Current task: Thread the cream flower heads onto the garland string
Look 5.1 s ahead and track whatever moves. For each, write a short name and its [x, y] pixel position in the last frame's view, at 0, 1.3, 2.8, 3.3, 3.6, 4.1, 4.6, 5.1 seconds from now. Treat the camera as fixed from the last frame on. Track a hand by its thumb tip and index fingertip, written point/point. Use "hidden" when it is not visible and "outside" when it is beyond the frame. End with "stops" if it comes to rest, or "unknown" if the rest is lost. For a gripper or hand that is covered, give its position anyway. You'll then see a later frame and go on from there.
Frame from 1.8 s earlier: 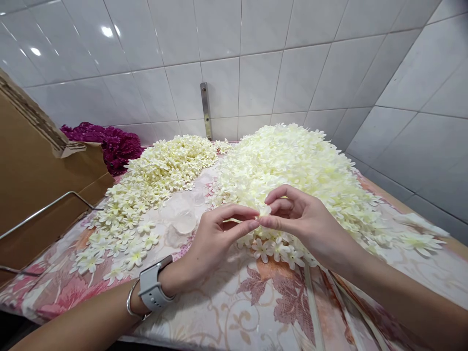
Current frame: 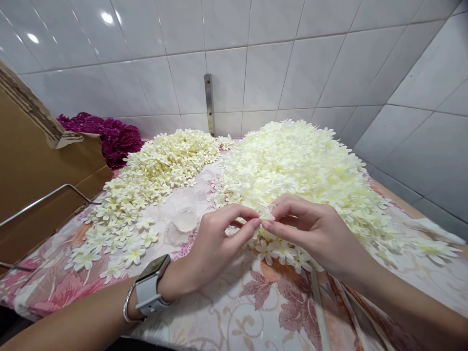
left hand: [258, 222]/[261, 225] [264, 221]/[260, 223] [256, 218]/[255, 223] [260, 225]/[264, 228] [257, 225]/[263, 231] [242, 207]/[252, 203] [261, 240]/[293, 232] [128, 308]/[147, 278]
right hand: [261, 222]/[269, 232] [266, 220]/[282, 195] [267, 216]/[273, 210] [264, 228]/[280, 214] [263, 233]/[279, 213] [297, 185]/[298, 172] [326, 164]/[318, 163] [167, 270]/[147, 270]

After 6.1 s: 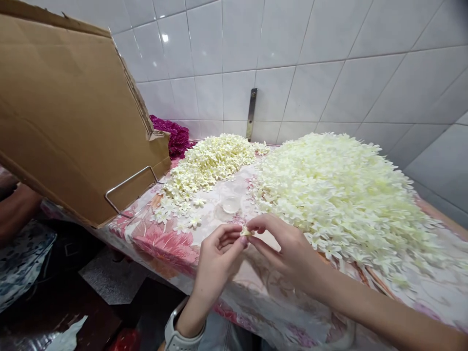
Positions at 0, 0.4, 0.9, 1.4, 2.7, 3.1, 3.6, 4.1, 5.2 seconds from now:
small cream flower head: [245, 232] [257, 244] [256, 239] [259, 241] [258, 239] [258, 240] [259, 240] [254, 240] [254, 239]
left hand: [249, 237]/[244, 230] [259, 247]/[252, 229] [254, 240]/[245, 227] [256, 243]/[248, 229] [259, 243]/[261, 237] [255, 243]/[258, 249] [256, 242]/[259, 249] [246, 233]/[246, 237] [251, 247]/[249, 227]
right hand: [252, 235]/[247, 234] [263, 239]/[263, 243] [267, 236]/[264, 234] [273, 230]/[271, 230] [266, 233]/[265, 238] [266, 239]/[262, 247] [267, 236]/[267, 245] [264, 235]/[261, 238] [260, 236]/[259, 243]

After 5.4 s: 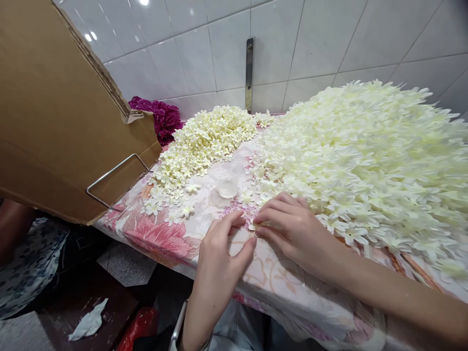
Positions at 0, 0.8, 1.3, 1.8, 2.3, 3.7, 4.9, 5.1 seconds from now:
small cream flower head: [252, 225] [262, 225] [261, 218] [261, 219] [261, 221] [259, 222] [253, 223] [254, 222]
left hand: [251, 237]/[246, 214] [263, 227]/[272, 231] [255, 221]/[261, 234] [258, 225]/[263, 231] [259, 225]/[262, 229] [259, 229]/[263, 229] [247, 229]/[253, 232] [247, 229]/[253, 232]
right hand: [259, 223]/[255, 229] [269, 217]/[267, 226] [265, 222]/[259, 220] [270, 221]/[271, 229] [275, 215]/[273, 225] [271, 222]/[268, 233] [275, 194]/[275, 185] [275, 193]/[278, 188]

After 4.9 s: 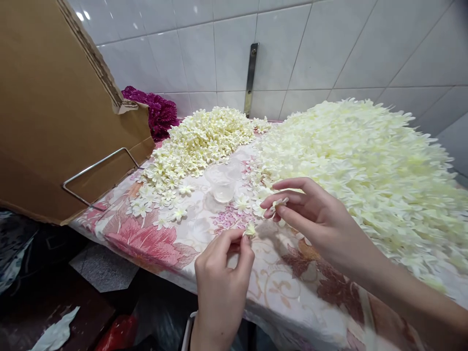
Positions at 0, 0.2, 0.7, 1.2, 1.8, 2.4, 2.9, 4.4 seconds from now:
small cream flower head: [250, 232] [251, 231] [253, 231] [259, 237] [260, 236] [263, 240] [261, 236] [259, 234]
left hand: [244, 238]/[250, 241] [244, 238]/[250, 242] [248, 237]/[251, 241] [255, 240]/[263, 241] [255, 236]/[249, 229] [264, 247]/[264, 240] [258, 241]/[262, 236] [253, 238]/[257, 238]
right hand: [276, 204]/[276, 193] [277, 203]/[279, 197] [300, 186]/[304, 173] [268, 230]/[262, 241] [264, 234]/[264, 243] [267, 244]/[266, 252] [266, 247]/[264, 251] [265, 237]/[261, 249]

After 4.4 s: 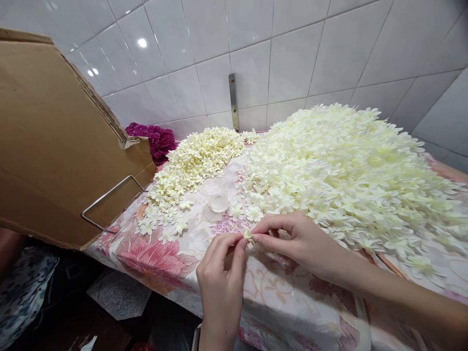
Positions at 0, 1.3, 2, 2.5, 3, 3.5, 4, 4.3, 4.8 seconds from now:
right hand: [251, 237]/[251, 249] [262, 226]/[264, 238] [252, 240]/[258, 249] [261, 221]/[266, 229] [253, 239]/[253, 248] [259, 222]/[261, 230] [255, 236]/[253, 246] [253, 241]/[250, 245] [255, 240]/[256, 249]

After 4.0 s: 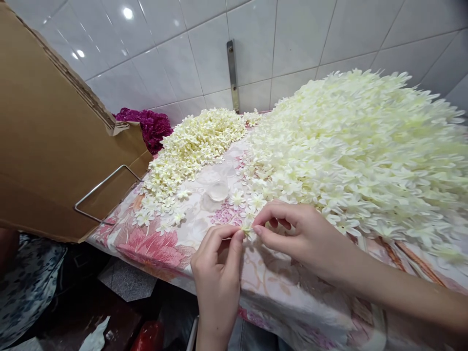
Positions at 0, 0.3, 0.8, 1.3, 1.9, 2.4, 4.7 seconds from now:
left hand: [242, 233]/[245, 235] [240, 233]/[245, 236] [242, 233]/[246, 237] [235, 231]/[239, 234] [241, 235]/[247, 238] [240, 235]/[247, 240] [130, 189]/[139, 183]
right hand: [257, 226]/[255, 237] [255, 232]/[251, 235] [257, 231]/[257, 241] [260, 218]/[267, 228] [256, 234]/[258, 247] [248, 233]/[262, 248] outside

